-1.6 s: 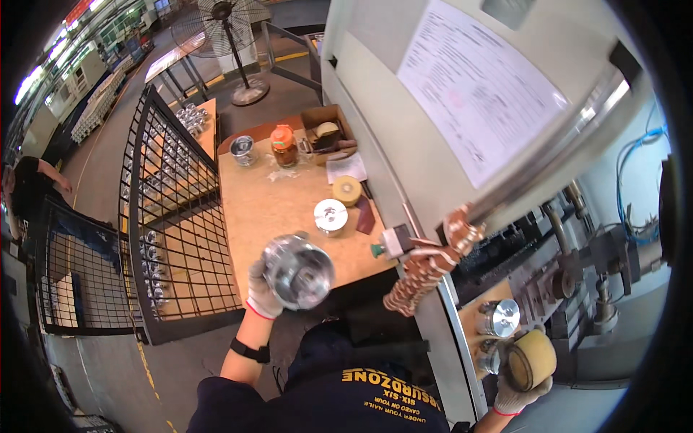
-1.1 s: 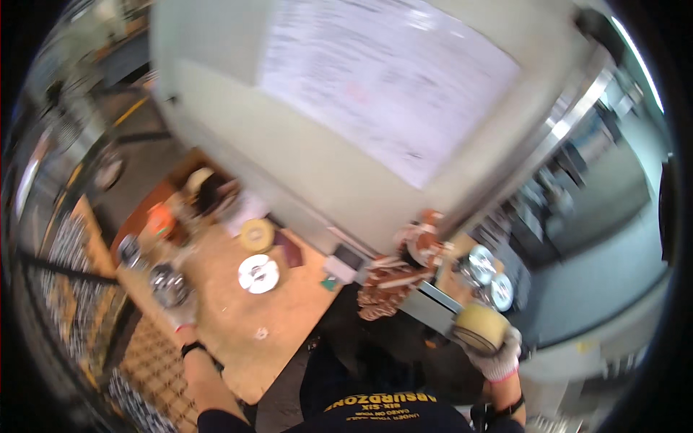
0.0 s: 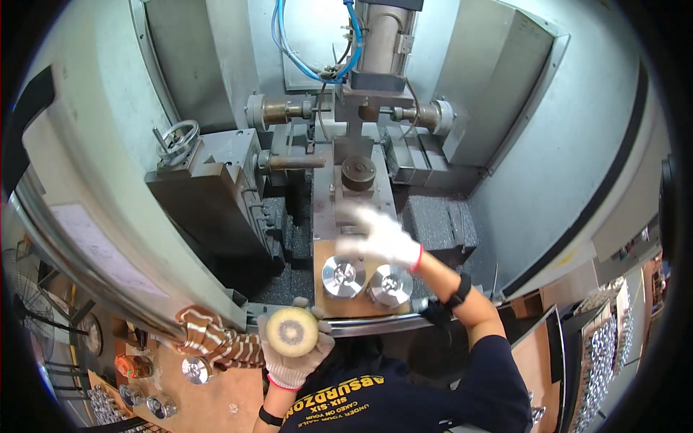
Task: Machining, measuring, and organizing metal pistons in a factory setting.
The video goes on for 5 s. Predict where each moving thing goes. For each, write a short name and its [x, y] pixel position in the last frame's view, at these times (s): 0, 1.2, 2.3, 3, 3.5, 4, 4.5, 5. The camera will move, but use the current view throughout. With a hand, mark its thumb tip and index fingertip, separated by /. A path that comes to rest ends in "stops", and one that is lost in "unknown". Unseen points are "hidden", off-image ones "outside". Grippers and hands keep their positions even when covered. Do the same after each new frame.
yellow cylindrical clamping block: [292, 331] [277, 303] [271, 308] [273, 307] [339, 316] [363, 311] [384, 150] [365, 135]
shiny metal piston: [343, 277] [344, 272] [363, 159] stops
left hand: [258, 317]/[300, 303] [247, 298]/[276, 279] [244, 300]/[270, 282] [244, 300]/[271, 281] [265, 363]/[291, 349] [215, 344]/[228, 329] [313, 349]/[315, 343] [337, 308]/[329, 301]
right hand: [339, 251]/[340, 212] [339, 291]/[342, 248] [359, 163]/[360, 128] [350, 191]/[349, 152] [349, 304]/[327, 297] [389, 299]/[352, 294] [372, 169]/[392, 131] [354, 146]/[371, 124]

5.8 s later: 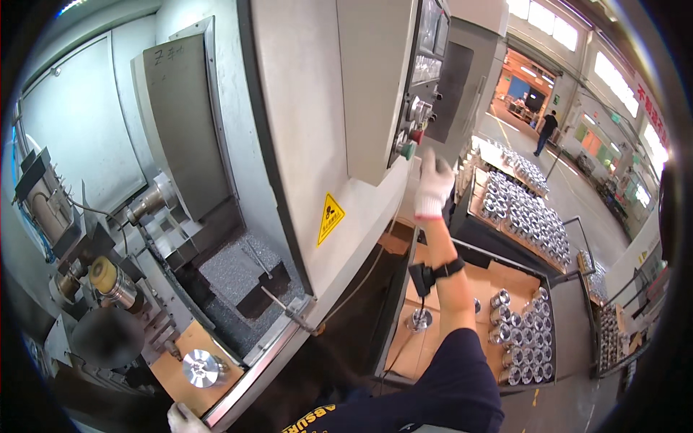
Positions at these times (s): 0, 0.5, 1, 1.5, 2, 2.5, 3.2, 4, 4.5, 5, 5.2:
left hand: [182, 403]/[177, 405] [202, 401]/[194, 401] outside outside outside outside unknown
right hand: [417, 150]/[409, 166] [348, 275]/[357, 283] outside outside unknown

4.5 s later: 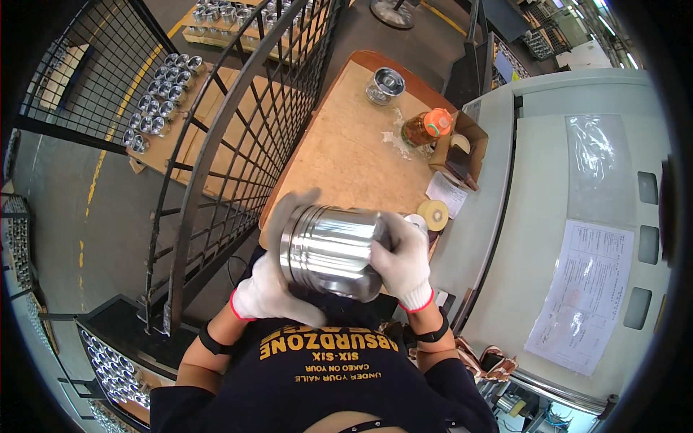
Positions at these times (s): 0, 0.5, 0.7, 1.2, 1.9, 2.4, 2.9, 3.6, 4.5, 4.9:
shiny metal piston: [334, 252] [321, 246] [322, 248] [334, 231] [365, 117] [369, 111] stops
left hand: [309, 310]/[309, 200] [282, 205]/[343, 212] [282, 221]/[332, 209] [298, 208]/[329, 199] [255, 242]/[259, 234] [280, 230]/[301, 220] [314, 348]/[338, 347] [303, 423]/[309, 425] unknown
right hand: [360, 241]/[364, 219] [352, 271]/[368, 219] [349, 262]/[371, 214] [357, 233]/[360, 202] [372, 122]/[374, 129] [302, 222]/[295, 211] [349, 330]/[339, 322] [316, 417]/[312, 410] [350, 429]/[346, 421] [349, 423]/[344, 417]

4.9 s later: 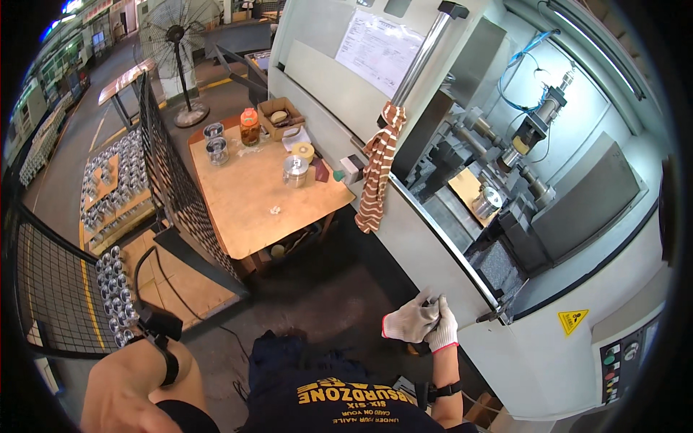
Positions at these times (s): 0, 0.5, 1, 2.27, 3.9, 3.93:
right hand: [445, 297]/[435, 299] [438, 306]/[429, 312] [443, 327]/[432, 332] [375, 248]/[374, 253] [417, 220]/[406, 223] [416, 220]/[405, 223]

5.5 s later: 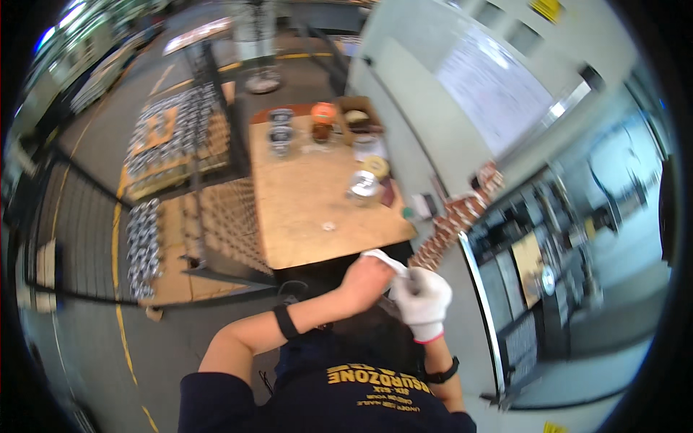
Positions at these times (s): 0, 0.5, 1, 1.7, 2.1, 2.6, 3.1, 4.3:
left hand: [383, 279]/[394, 269] [428, 285]/[443, 271] [463, 320]/[466, 309] [432, 303]/[443, 291] [501, 281]/[512, 253] [516, 260]/[528, 289] [491, 295]/[505, 285] [470, 276]/[474, 300]
right hand: [398, 277]/[408, 283] [387, 314]/[395, 321] [393, 341]/[400, 343] [493, 300]/[485, 300] [444, 295]/[457, 295] [470, 300]/[471, 307] [450, 327]/[446, 325] [532, 306]/[525, 302]

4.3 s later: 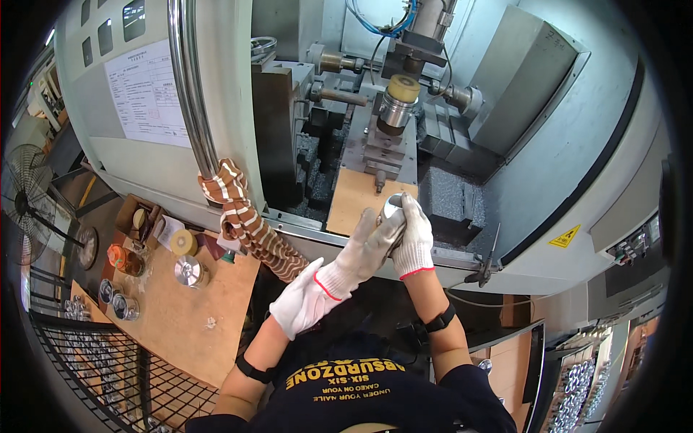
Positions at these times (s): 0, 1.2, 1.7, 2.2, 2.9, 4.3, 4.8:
yellow cylindrical clamping block: [403, 89] [403, 89] [403, 89] [403, 89] [403, 89] [472, 155] [399, 210]
shiny metal piston: [395, 110] [395, 110] [395, 110] [395, 110] [395, 110] [359, 188] [362, 189]
left hand: [313, 260]/[345, 264] [363, 191]/[370, 177] [381, 130]/[402, 133] [387, 152]/[401, 158] [352, 97]/[329, 98] [365, 202]/[360, 172] [353, 204]/[385, 211]
right hand: [404, 198]/[394, 202] [362, 193]/[371, 195] [353, 182]/[363, 183] [360, 171]/[369, 172] [378, 132]/[379, 126] [465, 176]/[479, 153] [383, 247]/[408, 193]

